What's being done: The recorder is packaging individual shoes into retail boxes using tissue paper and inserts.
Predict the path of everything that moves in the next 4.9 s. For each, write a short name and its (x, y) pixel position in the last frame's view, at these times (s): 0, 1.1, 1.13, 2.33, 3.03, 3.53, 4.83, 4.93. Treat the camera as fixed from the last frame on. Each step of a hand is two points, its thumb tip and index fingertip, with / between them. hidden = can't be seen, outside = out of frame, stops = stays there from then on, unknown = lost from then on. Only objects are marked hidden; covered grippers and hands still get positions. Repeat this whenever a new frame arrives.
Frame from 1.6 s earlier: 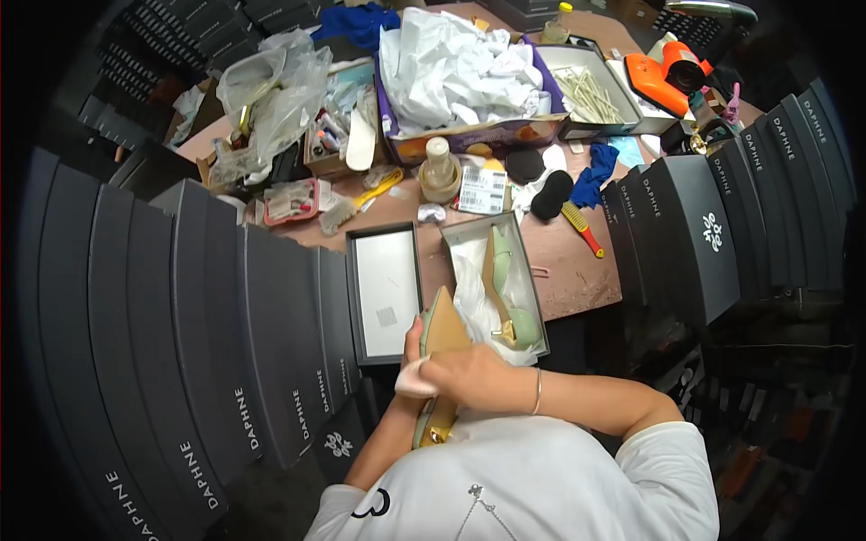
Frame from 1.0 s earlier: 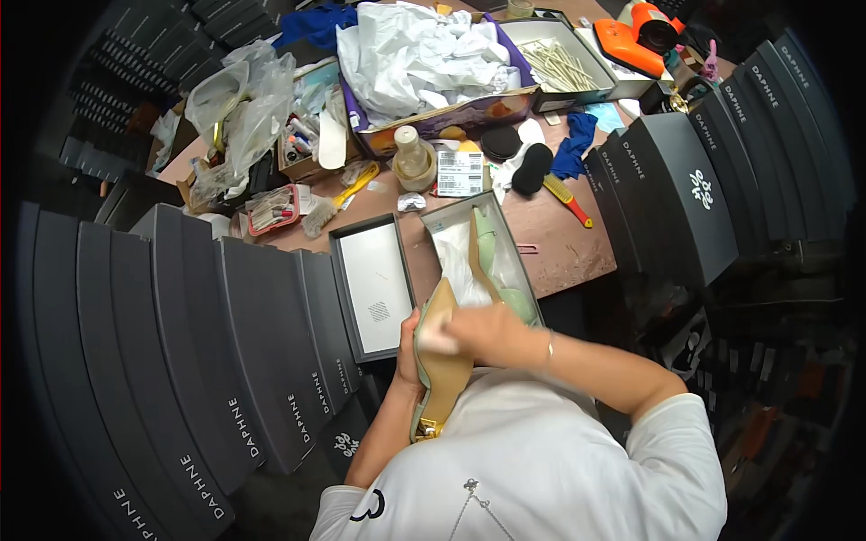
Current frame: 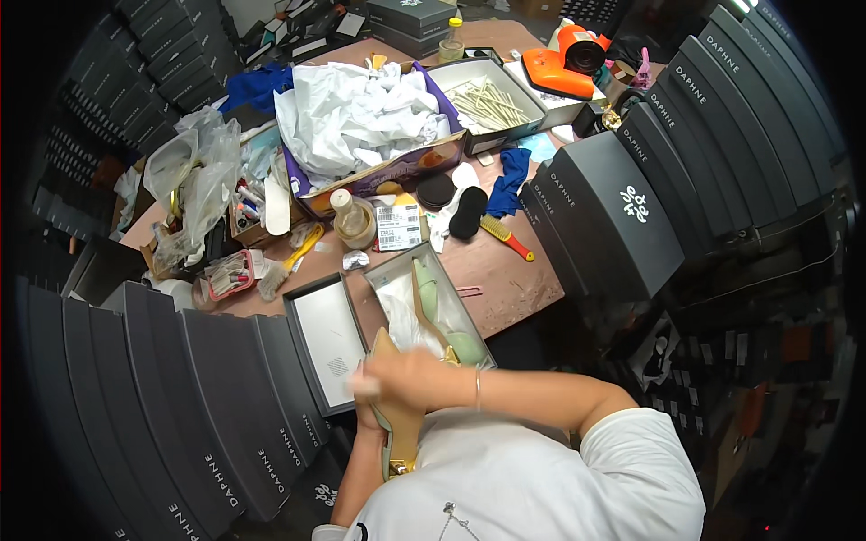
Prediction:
mint green high-heeled shoe: (396, 410) (387, 406) (383, 408) (340, 370) (341, 356) stops
mint green high-heeled shoe: (437, 314) (437, 314) (437, 314) (437, 314) (439, 310) (419, 329) (406, 386) (404, 383)
beige wiping cloth: (365, 384) (382, 362) (379, 385) (439, 306) (457, 332) (506, 272) (388, 383) (389, 354)
left hand: (354, 363)/(389, 353) (353, 357)/(391, 351) (350, 356)/(388, 348) (308, 333)/(331, 322) (444, 326)/(420, 315) (411, 320)/(432, 315) (377, 333)/(416, 332) (382, 334)/(421, 336)
right hand: (378, 367)/(372, 351) (407, 391)/(405, 385) (402, 383)/(402, 377) (441, 313)/(444, 304) (457, 334)/(466, 330) (488, 264)/(482, 268) (403, 382)/(405, 377) (407, 364)/(410, 359)

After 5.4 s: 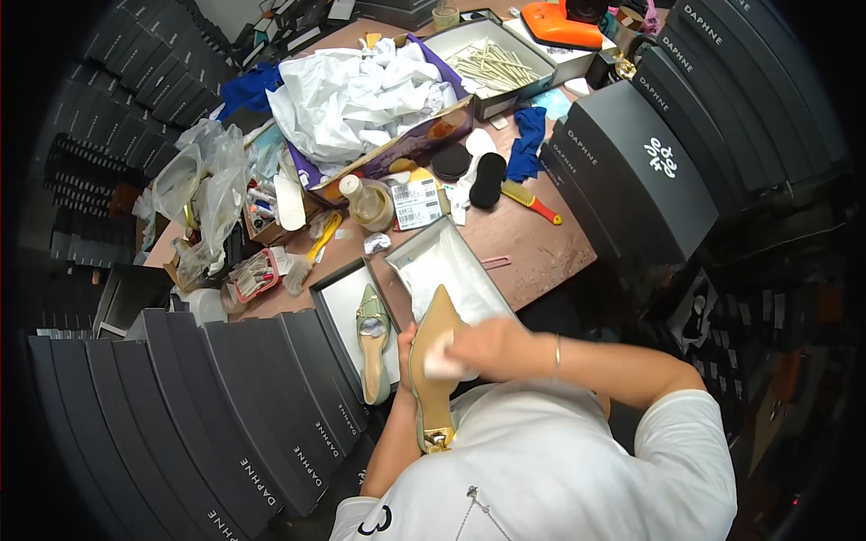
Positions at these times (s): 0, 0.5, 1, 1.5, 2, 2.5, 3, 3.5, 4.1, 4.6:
mint green high-heeled shoe: (374, 342) (374, 342) (374, 342) (374, 342) (378, 337) (383, 331) (420, 349) (424, 340) (421, 332) (354, 333)
mint green high-heeled shoe: (434, 368) (436, 368) (442, 357) (415, 313) (451, 298) (458, 290) (448, 319) (450, 305) (454, 298) (523, 225)
beige wiping cloth: (442, 357) (420, 372) (450, 384) (467, 211) stops
left hand: (406, 324)/(448, 312) (408, 322)/(449, 314) (408, 318)/(452, 307) (372, 273)/(415, 246) (377, 352)/(366, 344) (380, 350)/(392, 336) (434, 358)/(452, 338) (439, 348)/(454, 328) (442, 353)/(465, 333) (357, 343)/(367, 340)
right hand: (462, 358)/(463, 355) (438, 365)/(433, 359) (468, 374)/(467, 369) (463, 331)/(449, 303) (466, 331)/(464, 302) (481, 339)/(478, 298) (526, 351)/(474, 342) (526, 344)/(468, 328) (531, 362)/(483, 334) (546, 279)/(543, 248)

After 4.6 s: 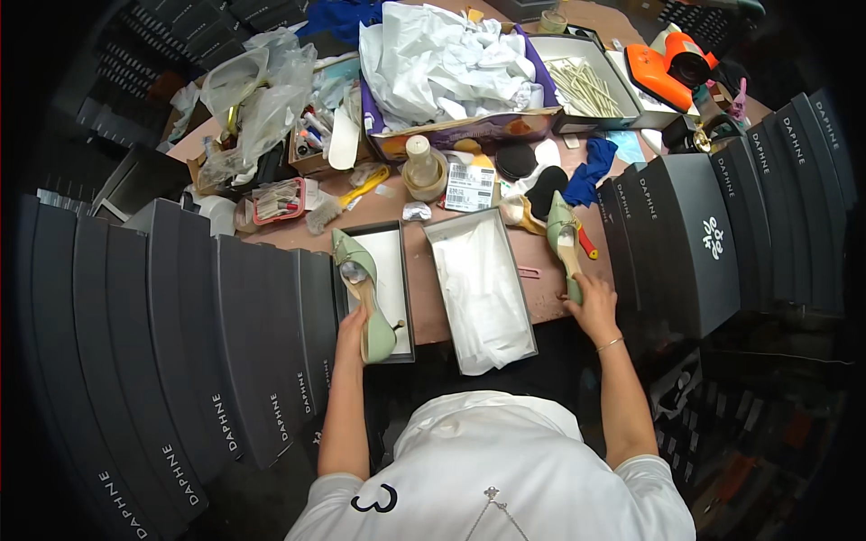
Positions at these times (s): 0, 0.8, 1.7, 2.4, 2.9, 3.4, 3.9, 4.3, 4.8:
mint green high-heeled shoe: (363, 293) (387, 290) (383, 285) (378, 294) (380, 278) (381, 286) stops
mint green high-heeled shoe: (566, 246) (539, 254) (539, 254) (539, 254) (539, 254) (544, 260) (602, 229) (505, 314) (456, 272)
black oval polishing pad: (545, 189) (545, 187) (452, 304) (491, 325) (415, 336) (599, 299) (654, 292) (564, 292) (570, 236)
left hand: (361, 304)/(372, 303) (402, 280)/(409, 265) (404, 276)/(420, 258) (372, 290)/(409, 275) (377, 280)/(409, 280) (539, 274)/(560, 265) (583, 265)/(588, 264) (504, 317)/(517, 324) (439, 299)/(439, 296)
right hand: (565, 304)/(573, 274) (557, 182)/(578, 166) (470, 327)/(449, 307) (512, 336)/(490, 317) (436, 358)/(414, 323) (601, 307)/(611, 286) (654, 297)/(657, 281) (568, 312)/(553, 292) (547, 246)/(568, 205)

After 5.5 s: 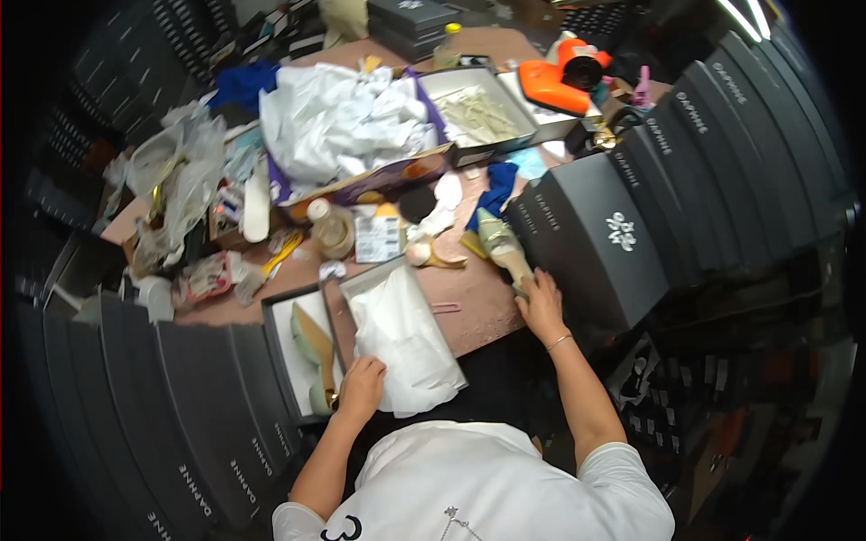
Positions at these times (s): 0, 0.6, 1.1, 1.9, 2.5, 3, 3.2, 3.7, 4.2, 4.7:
mint green high-heeled shoe: (507, 253) (481, 283) (481, 283) (481, 283) (481, 283) (481, 283) (481, 283) (481, 283) (490, 278) (479, 346)
white translucent shoe bag: hidden hidden hidden hidden (391, 326) (390, 326) (389, 323) (373, 329) (387, 301) (412, 280)
open gray shoe box: (402, 333) (402, 333) (402, 333) (418, 325) (397, 332) stops
white tissue liner sheet: (405, 341) (418, 327) (369, 343) (411, 326) (425, 319) (426, 330) stops
left hand: (392, 386)/(386, 368) (354, 367)/(360, 367) (290, 374)/(289, 368) (375, 333)/(357, 322) (387, 308)/(390, 293) (410, 365)/(410, 353) (383, 373)/(368, 354) (340, 357)/(336, 340) (346, 280)/(342, 261) (390, 326)/(390, 313)
right hand: (518, 299)/(529, 273) (493, 302)/(488, 307) (417, 367)/(390, 331) (456, 315)/(453, 301) (406, 359)/(402, 336) (410, 311)/(405, 299) (426, 279)/(413, 268) (418, 343)/(409, 309) (495, 334)/(495, 315) (508, 353)/(484, 347)

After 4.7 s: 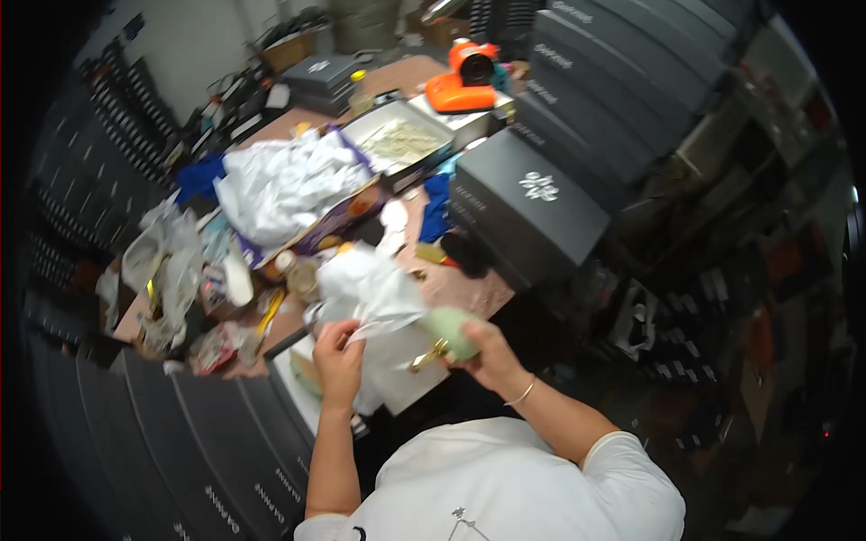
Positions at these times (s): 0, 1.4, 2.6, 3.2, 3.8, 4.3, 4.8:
mint green high-heeled shoe: (438, 327) (418, 301) (434, 282) stops
white translucent shoe bag: (368, 291) (422, 300) (334, 329) (394, 387) (362, 355) (277, 349) (274, 331)
white translucent shoe bag: hidden hidden hidden hidden hidden (415, 357) (389, 358)
left hand: (361, 334)/(358, 323) (372, 345)/(340, 318) (373, 342)/(369, 331) (313, 378)/(316, 369) (305, 358)/(310, 355) (221, 403)/(223, 403) (349, 399)/(339, 387)
right hand: (466, 326)/(447, 329) (449, 359)/(440, 328) (395, 351)/(380, 345) (367, 381)/(358, 383) (385, 359)/(372, 346) (416, 353)/(408, 346) (395, 354)/(379, 337)

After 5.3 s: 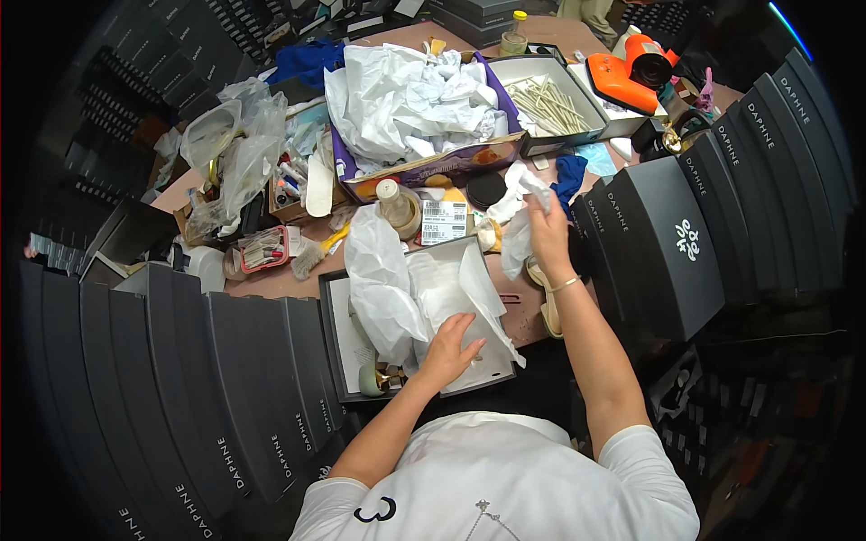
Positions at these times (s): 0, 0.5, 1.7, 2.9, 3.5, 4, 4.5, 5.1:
mint green high-heeled shoe: (547, 298) (549, 279) (464, 372) (402, 359) (446, 420) (446, 435) (449, 442) (453, 431)
white translucent shoe bag: (522, 225) (505, 237) (505, 237) (505, 237) (483, 295) (450, 369) (460, 374) (460, 364)
left hand: (479, 343)/(472, 315) (410, 316)/(397, 294) (426, 350)/(458, 341) (387, 344)/(422, 347) (431, 381)/(466, 378) (436, 377)/(448, 372) (458, 389)/(473, 384) (447, 387)/(460, 379)
right hand: (523, 202)/(525, 190) (546, 315)/(559, 283) (450, 339)/(453, 337) (477, 293)/(480, 283) (508, 295)/(507, 285) (491, 363)/(487, 359) (422, 379)/(395, 338) (444, 351)/(429, 316)

